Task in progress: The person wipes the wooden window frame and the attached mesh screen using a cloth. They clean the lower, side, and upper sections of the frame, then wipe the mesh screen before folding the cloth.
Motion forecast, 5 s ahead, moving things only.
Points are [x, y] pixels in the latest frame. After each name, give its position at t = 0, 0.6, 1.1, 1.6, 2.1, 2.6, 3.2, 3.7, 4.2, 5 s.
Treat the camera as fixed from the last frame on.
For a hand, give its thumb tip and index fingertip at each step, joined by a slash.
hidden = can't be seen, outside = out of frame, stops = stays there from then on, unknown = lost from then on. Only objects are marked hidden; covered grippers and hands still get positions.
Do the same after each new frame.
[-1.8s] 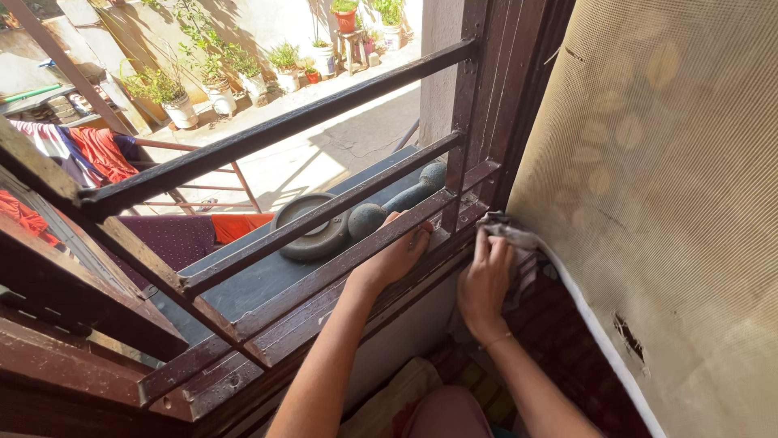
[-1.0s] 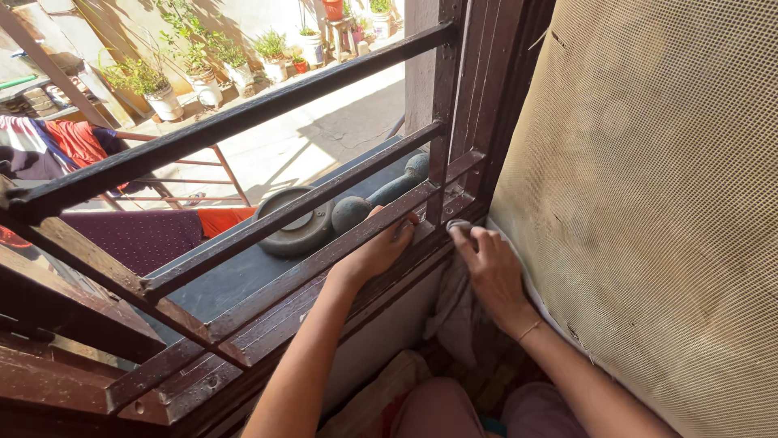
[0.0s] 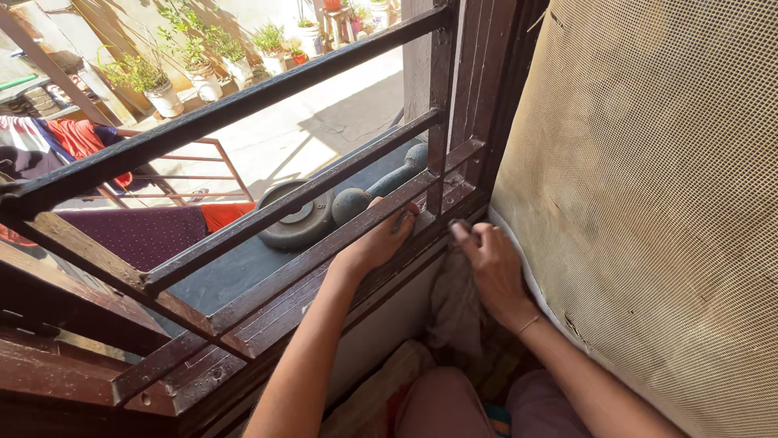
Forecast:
grey checked cloth: [457, 298] [434, 315] [464, 287] [462, 270] [415, 252] [421, 300] [295, 350] [412, 321] [211, 429] outside
left hand: [412, 220]/[414, 211] [410, 219]/[412, 211] [449, 302]/[425, 269] [445, 211]/[458, 190] [341, 233]/[338, 206] [335, 235]/[337, 221] [353, 238]/[345, 232] [344, 261]/[339, 241] [302, 314]/[316, 276] [174, 338]/[153, 326]
right hand: [474, 248]/[456, 223] [449, 256]/[438, 239] [490, 201]/[502, 196] [463, 260]/[465, 197] [411, 266]/[425, 232] [431, 257]/[420, 247] [298, 373]/[278, 355] [402, 281]/[389, 272] [232, 429]/[198, 420] [245, 406]/[216, 398]

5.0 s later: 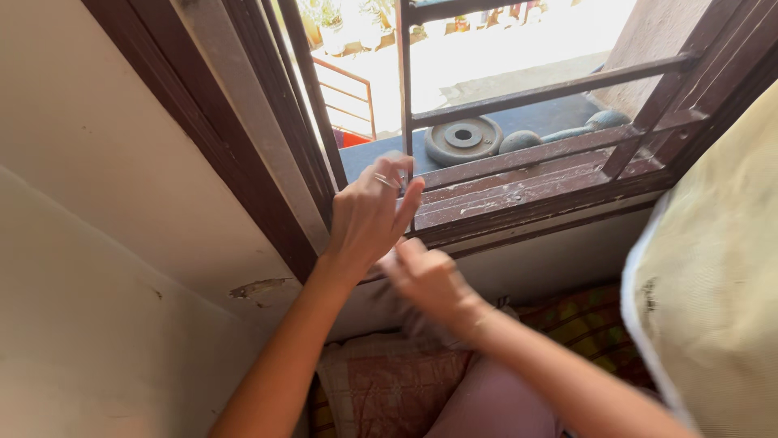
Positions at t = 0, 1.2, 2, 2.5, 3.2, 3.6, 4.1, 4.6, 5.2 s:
grey checked cloth: [413, 314] [450, 293] [389, 307] [419, 306] [382, 312] [410, 309] [372, 314] [512, 286] [593, 271]
left hand: [418, 179]/[404, 166] [444, 167]/[406, 158] [437, 163]/[399, 146] [436, 165]/[400, 151] [429, 170]/[397, 154] [429, 168]/[401, 156] [424, 169]/[397, 154] [473, 218]/[480, 211] [547, 200]/[550, 173]
right hand: [405, 268]/[389, 252] [456, 273]/[440, 245] [379, 282]/[364, 260] [410, 268]/[400, 246] [371, 293]/[363, 274] [410, 281]/[394, 259] [377, 293]/[369, 281] [547, 238]/[532, 219] [654, 194]/[659, 191]

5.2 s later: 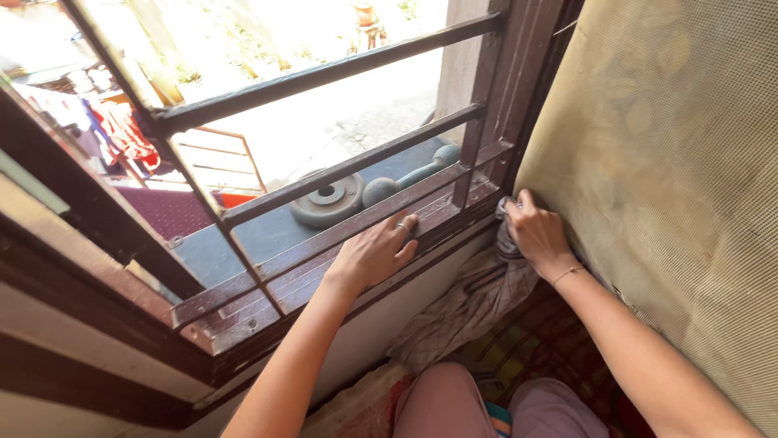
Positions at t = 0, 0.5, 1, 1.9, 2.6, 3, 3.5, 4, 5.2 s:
grey checked cloth: [480, 292] [476, 271] [494, 255] [489, 221] [493, 143] [512, 153] [514, 149] [512, 216] [480, 178]
left hand: [415, 243]/[412, 214] [448, 185]/[445, 180] [452, 177]/[456, 163] [445, 162]/[438, 171] [450, 171]/[442, 173] [449, 180]/[442, 177] [445, 178]/[439, 173] [432, 166]/[431, 172] [439, 155]/[435, 140]
right hand: [507, 209]/[510, 205] [492, 177]/[494, 171] [519, 183]/[516, 183] [503, 161]/[501, 135] [531, 49]/[532, 22] [507, 81]/[540, 36] [488, 49]/[485, 13] [487, 138]/[493, 137] [455, 87]/[448, 83]

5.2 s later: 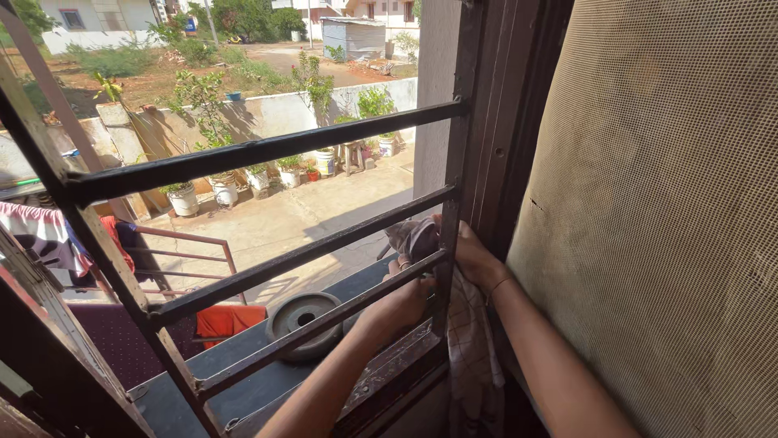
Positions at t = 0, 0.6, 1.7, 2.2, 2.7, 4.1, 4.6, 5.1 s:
grey checked cloth: [464, 310] [475, 337] [480, 315] [467, 281] [452, 242] [458, 255] [466, 263] [470, 209]
left hand: [423, 288]/[418, 272] [446, 256]/[436, 245] [434, 243]/[426, 227] [410, 220]/[402, 202] [428, 227]/[425, 207] [475, 220]/[473, 209] [481, 227]/[479, 218] [485, 225]/[485, 220]
right hand: [434, 225]/[428, 220] [440, 240]/[435, 218] [472, 334]/[506, 296] [455, 219]/[475, 194] [432, 178]/[414, 166] [459, 149]/[513, 101] [462, 134]/[502, 90] [453, 148]/[502, 86]

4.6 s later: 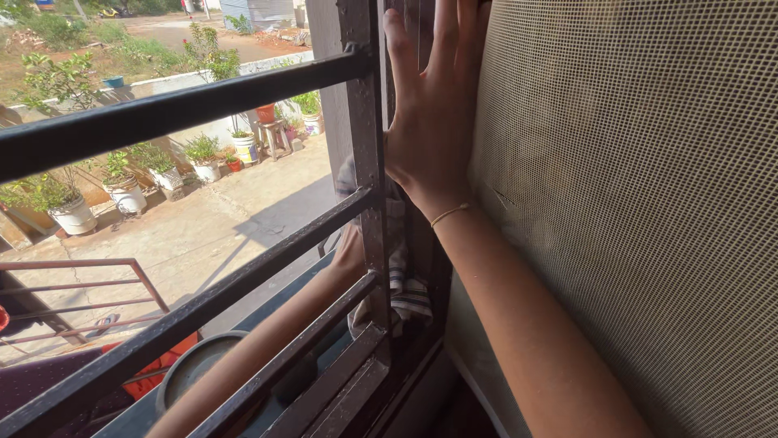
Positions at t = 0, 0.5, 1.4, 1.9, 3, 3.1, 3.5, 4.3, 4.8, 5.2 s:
grey checked cloth: [391, 262] [386, 194] [297, 348] [279, 368] [197, 296] [157, 329] outside [244, 364] [204, 309] [213, 388]
left hand: [402, 215]/[399, 204] [407, 212]/[407, 204] [289, 342]/[282, 302] [298, 346]/[311, 324] unknown
right hand: [344, 94]/[394, 17] [330, 118]/[392, 6] [368, 125]/[366, 32] [294, 360]/[280, 343] [234, 256]/[169, 122] [161, 304]/[122, 140] outside [182, 187]/[201, 163] [134, 192]/[201, 138] [158, 348]/[193, 229]

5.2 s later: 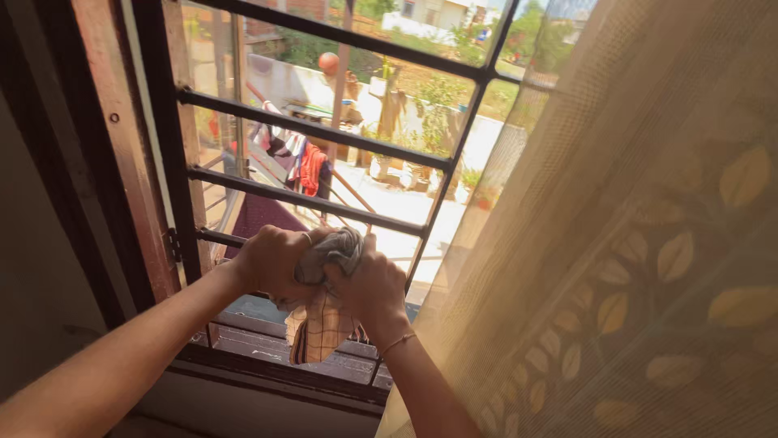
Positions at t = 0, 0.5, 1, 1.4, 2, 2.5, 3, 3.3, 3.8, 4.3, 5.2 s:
grey checked cloth: [325, 286] [354, 294] [361, 287] [363, 274] [368, 265] [362, 266] [360, 272] [360, 268] [310, 285] [241, 268] [281, 323]
left hand: [326, 296]/[333, 228] [356, 302]/[343, 249] [370, 297]/[340, 258] [369, 296]/[347, 234] [366, 291]/[351, 225] [365, 282]/[350, 228] [364, 284]/[346, 225] [365, 283]/[343, 222] [230, 220]/[215, 198] [266, 214]/[230, 197] [264, 311]/[278, 245]
right hand: [327, 264]/[367, 244] [352, 271]/[384, 256] [359, 273]/[391, 257] [367, 266]/[395, 246] [362, 272]/[400, 243] [348, 266]/[389, 234] [346, 274]/[386, 239] [345, 278]/[384, 238] [322, 316]/[323, 283] [240, 245]/[256, 223] [252, 270]/[248, 248]

